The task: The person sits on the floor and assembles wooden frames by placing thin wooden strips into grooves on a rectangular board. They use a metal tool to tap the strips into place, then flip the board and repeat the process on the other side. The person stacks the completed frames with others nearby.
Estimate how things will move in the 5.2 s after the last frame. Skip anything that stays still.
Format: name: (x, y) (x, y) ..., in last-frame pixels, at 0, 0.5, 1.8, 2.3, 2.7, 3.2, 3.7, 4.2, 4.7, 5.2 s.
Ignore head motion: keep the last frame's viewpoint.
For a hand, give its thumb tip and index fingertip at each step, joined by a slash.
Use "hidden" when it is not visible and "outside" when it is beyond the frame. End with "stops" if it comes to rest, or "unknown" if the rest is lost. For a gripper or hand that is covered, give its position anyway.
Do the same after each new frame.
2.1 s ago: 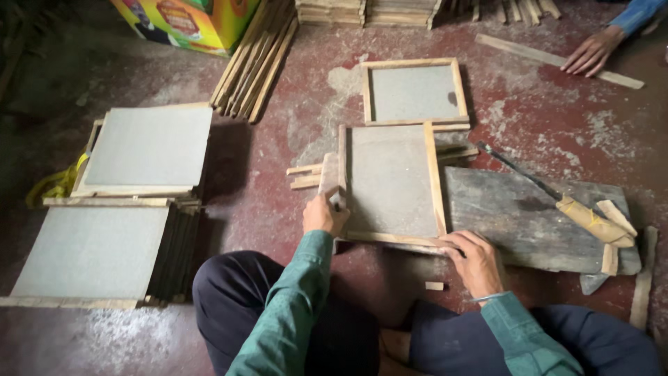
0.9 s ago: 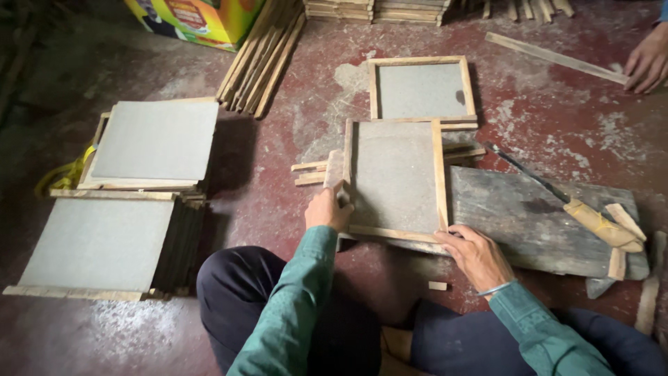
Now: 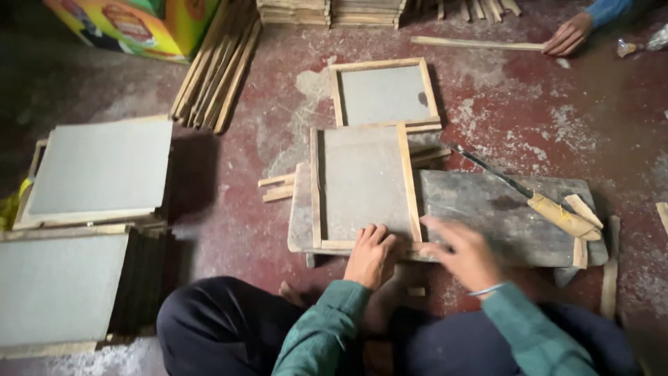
small hand saw with wooden handle: (526, 192) (521, 187) (414, 239) (413, 238) (411, 285) (416, 244) (412, 243) (412, 238) (415, 248) (416, 261)
right hand: (428, 244)/(429, 214) (527, 208)/(535, 188) (412, 264)/(416, 257) (408, 262)/(416, 259) (408, 305)/(417, 303) (415, 258)/(421, 254) (412, 257)/(420, 255) (412, 253)/(420, 252) (411, 267)/(419, 264) (415, 273)/(421, 276)

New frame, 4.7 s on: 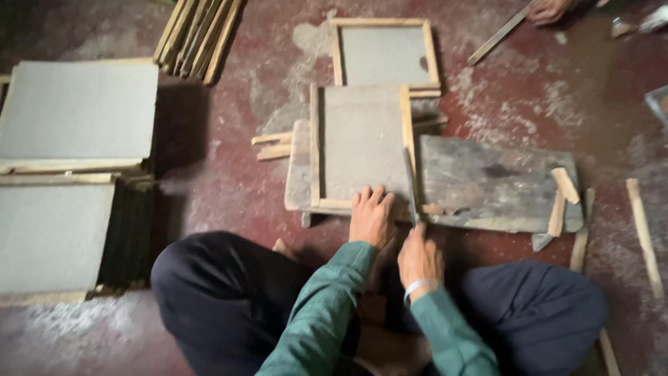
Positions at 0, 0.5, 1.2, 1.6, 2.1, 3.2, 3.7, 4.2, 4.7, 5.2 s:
small hand saw with wooden handle: (414, 214) (415, 227) (417, 249) (477, 202) (516, 177) (446, 219) (420, 196) (414, 194) (413, 205) (416, 184)
thin wooden strip with jagged end: (388, 208) (390, 211) (387, 213) (387, 213) (394, 210) (393, 184) (392, 181) stops
gray slate board with two wooden edges: (363, 144) (363, 144) (363, 144) (363, 144) (366, 148) (355, 149) (344, 148) stops
left hand: (389, 221)/(391, 200) (389, 223)/(392, 199) (391, 227)/(392, 200) (385, 223)/(389, 203) (392, 221)/(398, 203) (394, 187)/(393, 177) (396, 188)/(385, 177) (397, 186)/(385, 173) (398, 188)/(386, 174) (398, 195)/(388, 182)
right hand: (409, 233)/(416, 230) (412, 239)/(417, 242) (415, 265)/(419, 265) (461, 206)/(460, 211) (502, 187)/(497, 181) (421, 224)/(426, 210) (418, 213)/(422, 216) (408, 211)/(414, 212) (408, 218)/(414, 215) (410, 217)/(417, 214)

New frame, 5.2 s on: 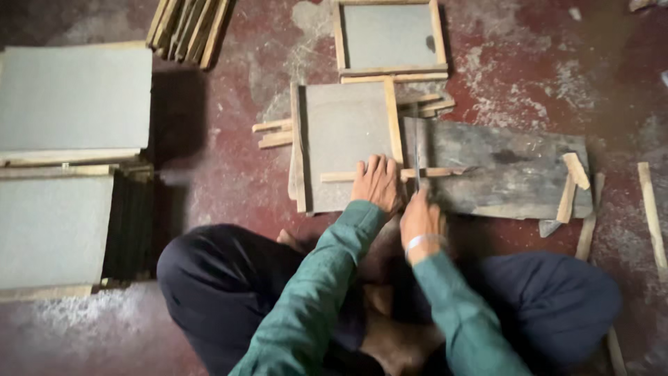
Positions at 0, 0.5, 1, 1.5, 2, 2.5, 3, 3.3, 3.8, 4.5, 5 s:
small hand saw with wooden handle: (419, 180) (418, 181) (419, 225) (415, 198) (415, 176) (418, 205) (415, 211) (416, 223) (416, 183) (417, 214) (413, 181)
left hand: (400, 191)/(390, 178) (398, 191)/(389, 173) (398, 180)/(387, 162) (400, 186)/(389, 173) (400, 189)/(388, 176) (396, 188)/(387, 171) (401, 177)/(390, 160) (402, 182)/(391, 166) (399, 192)/(388, 180) (396, 192)/(390, 169) (402, 194)/(389, 181)
right hand: (412, 214)/(419, 210) (412, 204)/(416, 202) (413, 232)/(419, 227) (410, 220)/(417, 206) (414, 210)/(420, 208) (414, 221)/(424, 208) (409, 224)/(420, 203) (414, 210)/(422, 193) (407, 214)/(415, 206) (411, 230)/(419, 218) (410, 220)/(417, 211)

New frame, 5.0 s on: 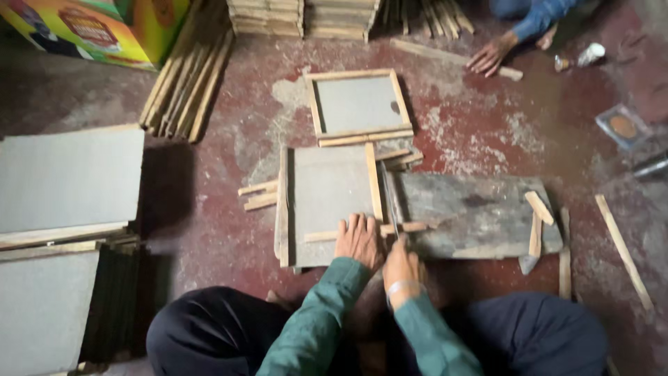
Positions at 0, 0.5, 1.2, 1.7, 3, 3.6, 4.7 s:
small hand saw with wooden handle: (396, 228) (405, 281) (399, 238) (404, 272) (402, 248) (404, 251) (399, 250)
right hand: (397, 267)/(402, 257) (398, 282)/(405, 269) (396, 276)/(404, 258) (399, 277)/(405, 261) (401, 267)/(405, 260) (403, 268)/(408, 264) (398, 274)/(403, 259)

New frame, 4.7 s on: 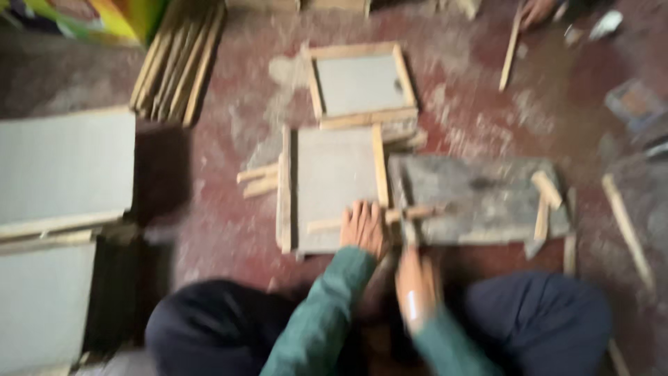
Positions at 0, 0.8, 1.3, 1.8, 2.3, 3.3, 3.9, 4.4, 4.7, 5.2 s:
small hand saw with wooden handle: (407, 235) (409, 220) (406, 236) (409, 244) (407, 221) (408, 249) (409, 215) (412, 249) (412, 258) (406, 208)
right hand: (406, 259)/(411, 244) (405, 258)/(412, 245) (402, 242)/(410, 230) (402, 254)/(410, 255) (399, 251)/(408, 244) (404, 268)/(410, 266) (402, 242)/(407, 245) (405, 259)/(409, 257) (401, 253)/(409, 247) (402, 247)/(409, 242)

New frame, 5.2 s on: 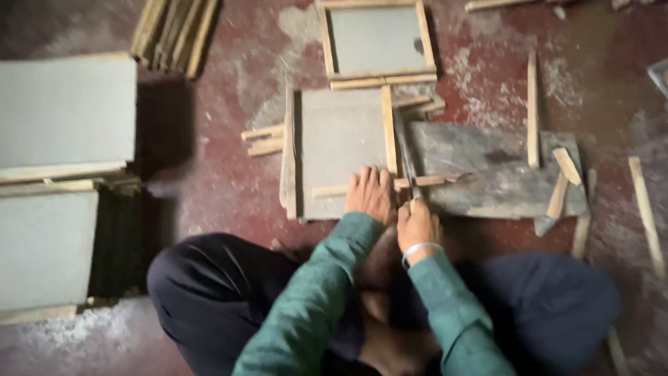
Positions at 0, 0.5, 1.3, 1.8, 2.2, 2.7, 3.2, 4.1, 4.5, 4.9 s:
small hand saw with wooden handle: (411, 187) (415, 246) (410, 198) (413, 254) (412, 211) (411, 228) (409, 201) (413, 232) (414, 198) (408, 203)
thin wooden strip with jagged end: (387, 185) (387, 198) (387, 198) (388, 204) (388, 194) (388, 194) (388, 195) (391, 198) (392, 196) (386, 185)
right hand: (405, 226)/(411, 221) (404, 239)/(413, 230) (405, 233)/(410, 234) (404, 255)/(411, 244) (404, 236)/(410, 233) (404, 249)/(411, 241) (402, 230)/(409, 227) (404, 248)/(409, 244) (405, 239)/(412, 239) (403, 235)/(408, 233)

